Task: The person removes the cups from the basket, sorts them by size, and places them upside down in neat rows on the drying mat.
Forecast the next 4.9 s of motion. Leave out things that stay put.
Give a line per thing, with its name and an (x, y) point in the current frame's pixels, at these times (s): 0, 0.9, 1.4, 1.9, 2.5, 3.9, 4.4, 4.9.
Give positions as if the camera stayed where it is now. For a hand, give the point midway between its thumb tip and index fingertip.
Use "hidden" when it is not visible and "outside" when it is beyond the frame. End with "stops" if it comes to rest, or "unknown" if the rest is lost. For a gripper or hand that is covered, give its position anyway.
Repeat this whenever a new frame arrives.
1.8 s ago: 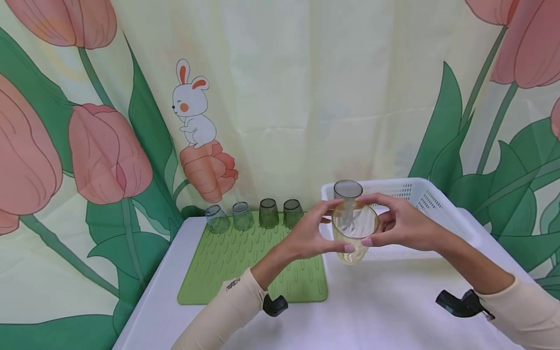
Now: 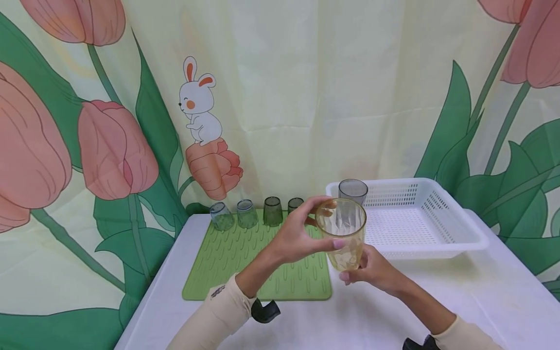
tall yellow transparent cup: (343, 232) (347, 237) (350, 243) (344, 247) (339, 250) (306, 251) (290, 249) (276, 245)
left hand: (342, 222) (327, 232) (322, 241) (317, 245) (313, 249) (287, 258) (277, 261) (254, 266)
right hand: (342, 263) (369, 250) (372, 247) (370, 252) (366, 252) (336, 241) (314, 235) (296, 229)

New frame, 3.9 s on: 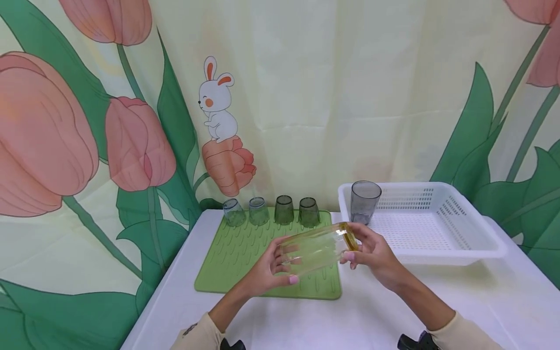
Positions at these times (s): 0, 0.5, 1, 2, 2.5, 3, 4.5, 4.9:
tall yellow transparent cup: (318, 249) (300, 247) (287, 242) (267, 227) (249, 228) (235, 227) (221, 225) (221, 226)
left hand: (298, 256) (288, 258) (265, 262) (219, 272) (215, 275) stops
right hand: (348, 241) (326, 234) (308, 227) (274, 214) (253, 212) (236, 211) (220, 214) (221, 215)

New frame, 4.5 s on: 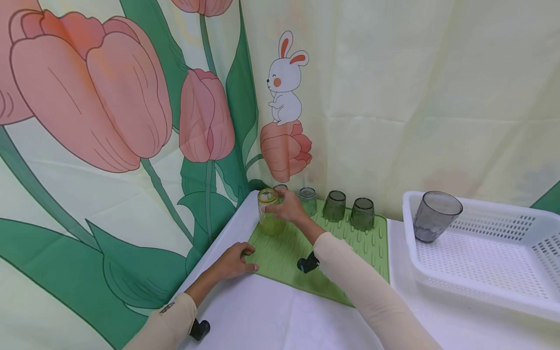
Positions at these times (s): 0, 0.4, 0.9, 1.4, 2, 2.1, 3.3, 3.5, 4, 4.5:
left hand: (259, 261) (259, 261) (259, 261) (259, 260) (264, 258) (270, 258) (342, 242) (349, 237) (366, 231) (373, 229)
right hand: (271, 200) (271, 201) (275, 203) (293, 209) (309, 223) (314, 229) (411, 221) (431, 208) (454, 198) (453, 205)

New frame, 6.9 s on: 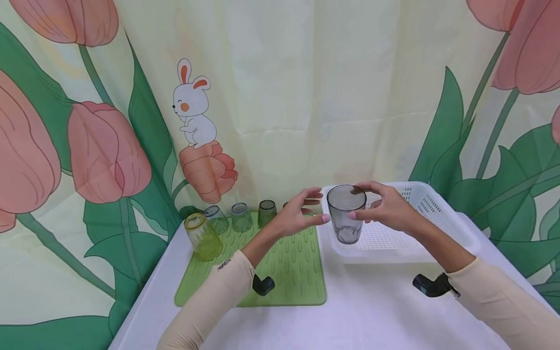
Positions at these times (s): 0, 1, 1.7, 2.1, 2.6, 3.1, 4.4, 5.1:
tall gray transparent cup: (347, 213) (325, 229) (323, 221) (318, 222) (316, 225) (324, 229) (309, 237) (289, 237)
left hand: (329, 203) (328, 216) (322, 207) (315, 206) (304, 212) (300, 225) (294, 245) (276, 248)
right hand: (355, 202) (340, 219) (322, 248) (323, 252) (339, 250) (351, 239) (339, 231) (314, 222)

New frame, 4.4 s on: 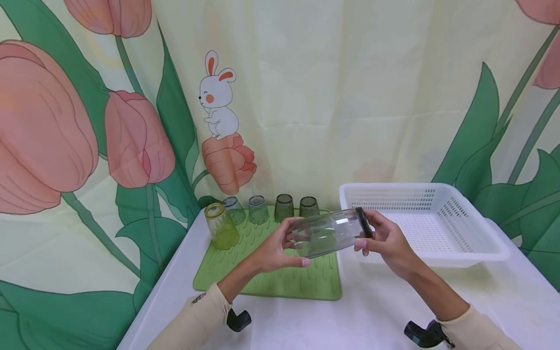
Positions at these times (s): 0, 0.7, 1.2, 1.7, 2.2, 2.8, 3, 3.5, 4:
tall gray transparent cup: (329, 232) (309, 230) (295, 227) (279, 224) (265, 216) (257, 214) (256, 215) stops
left hand: (312, 239) (294, 241) (271, 249) (246, 266) (235, 274) stops
right hand: (359, 228) (334, 218) (309, 213) (286, 208) (267, 200) (257, 199) (256, 199) (256, 204) (255, 205)

